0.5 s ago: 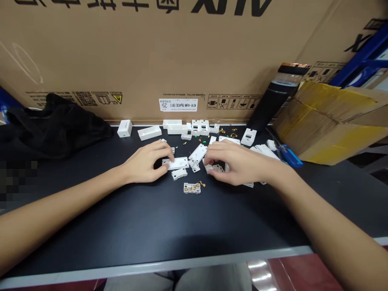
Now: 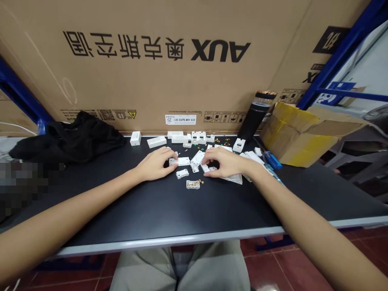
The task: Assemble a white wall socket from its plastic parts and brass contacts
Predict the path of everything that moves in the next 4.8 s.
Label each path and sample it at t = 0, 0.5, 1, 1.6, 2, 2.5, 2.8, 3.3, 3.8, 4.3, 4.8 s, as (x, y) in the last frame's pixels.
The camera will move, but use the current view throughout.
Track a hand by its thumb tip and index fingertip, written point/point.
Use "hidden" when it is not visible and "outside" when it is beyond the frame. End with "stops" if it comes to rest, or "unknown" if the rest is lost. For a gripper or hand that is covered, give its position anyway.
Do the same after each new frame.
white plastic plate with holes: (195, 168) (195, 168) (195, 168) (195, 167) (208, 171) (209, 177) (210, 180) stops
left hand: (177, 164)/(176, 162) (166, 160)/(171, 160) (165, 167)/(160, 171) (177, 158)/(159, 165) (177, 159)/(155, 160) (173, 152)/(153, 158) (168, 150)/(162, 154) (164, 152)/(166, 151) (165, 152)/(163, 149) (160, 152)/(164, 150) (163, 148)/(162, 147)
right hand: (205, 174)/(204, 168) (212, 170)/(202, 167) (210, 169)/(202, 164) (191, 176)/(192, 165) (209, 183)/(203, 170) (212, 190)/(202, 175) (214, 192)/(204, 178) (203, 178)/(202, 170) (218, 139)/(222, 145) (228, 135)/(238, 144) (218, 136)/(228, 146)

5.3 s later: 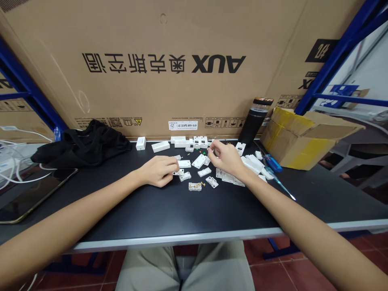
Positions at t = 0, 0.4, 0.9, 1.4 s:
small white socket insert: (179, 172) (179, 169) (169, 166) (170, 172)
left hand: (171, 172)/(174, 176) (172, 168)/(172, 169) (164, 164)/(162, 168) (166, 168)/(164, 173)

